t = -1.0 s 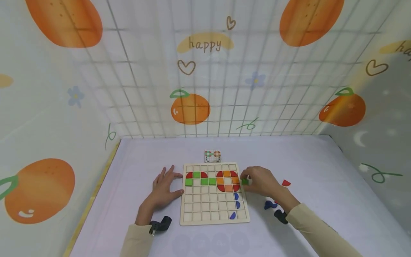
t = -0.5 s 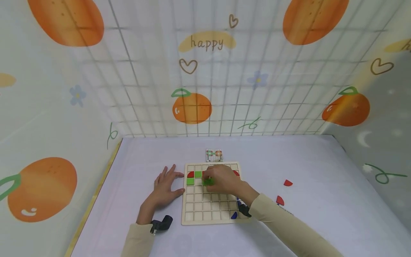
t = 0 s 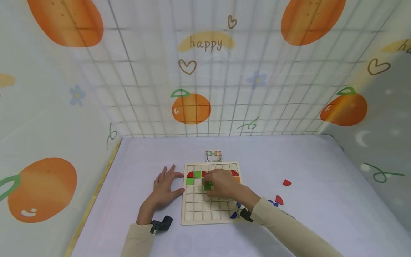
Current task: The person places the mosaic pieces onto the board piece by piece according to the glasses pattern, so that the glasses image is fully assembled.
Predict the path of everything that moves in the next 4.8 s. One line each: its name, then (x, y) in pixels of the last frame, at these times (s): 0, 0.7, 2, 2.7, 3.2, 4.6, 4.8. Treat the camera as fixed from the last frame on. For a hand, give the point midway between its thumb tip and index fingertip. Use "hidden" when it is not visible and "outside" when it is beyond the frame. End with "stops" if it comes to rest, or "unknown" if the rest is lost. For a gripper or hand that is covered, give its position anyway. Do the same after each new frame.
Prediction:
green square tile: (208, 186) (263, 187) (264, 187) (264, 187) (264, 187) hidden hidden
red quarter-circle tile: (287, 183) hidden (257, 173) (193, 189) stops
right hand: (205, 189) (259, 188) (252, 174) (191, 186) (189, 190) (244, 181) (256, 184)

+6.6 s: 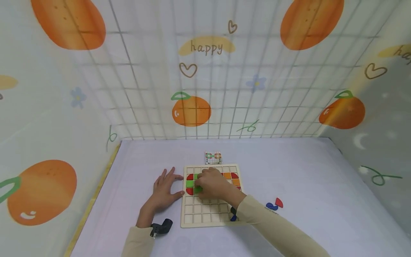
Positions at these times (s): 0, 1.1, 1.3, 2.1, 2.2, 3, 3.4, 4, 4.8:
red quarter-circle tile: (279, 203) (279, 203) (279, 203) (279, 203) (279, 203) (260, 185) (228, 172) (212, 187) (205, 190)
right hand: (196, 191) (196, 192) (203, 191) (265, 200) (270, 205) (253, 184) (224, 171) (208, 187) (203, 192)

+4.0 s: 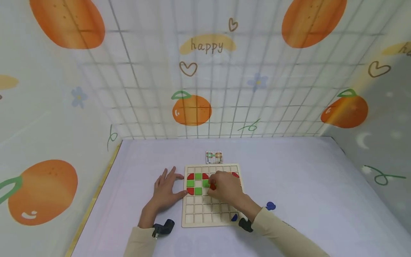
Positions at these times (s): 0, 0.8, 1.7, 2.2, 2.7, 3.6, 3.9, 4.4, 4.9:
blue semicircle tile: (270, 204) (270, 204) hidden hidden (269, 200) (228, 187) (207, 194) (200, 198) (201, 197)
right hand: (208, 187) (204, 191) (221, 190) (260, 199) (265, 202) (224, 190) (203, 197) (195, 201) (198, 200)

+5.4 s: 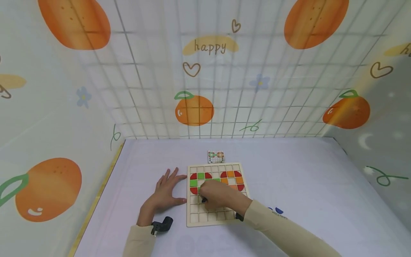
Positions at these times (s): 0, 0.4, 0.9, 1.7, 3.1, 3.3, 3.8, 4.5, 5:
blue semicircle tile: (204, 200) (196, 200) (194, 202) (195, 200) stops
right hand: (204, 202) (193, 201) (189, 203) (191, 202) (217, 198) (242, 201) (267, 213) (265, 217) (272, 216)

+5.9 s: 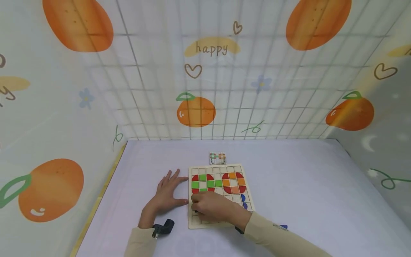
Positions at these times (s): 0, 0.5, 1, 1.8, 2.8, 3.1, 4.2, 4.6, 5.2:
blue semicircle tile: (284, 227) (284, 227) (284, 227) (284, 227) (288, 231) (286, 231) (212, 215) (210, 215) (208, 217)
right hand: (193, 212) (192, 213) (193, 211) (196, 211) (279, 233) (276, 231) (203, 218) stops

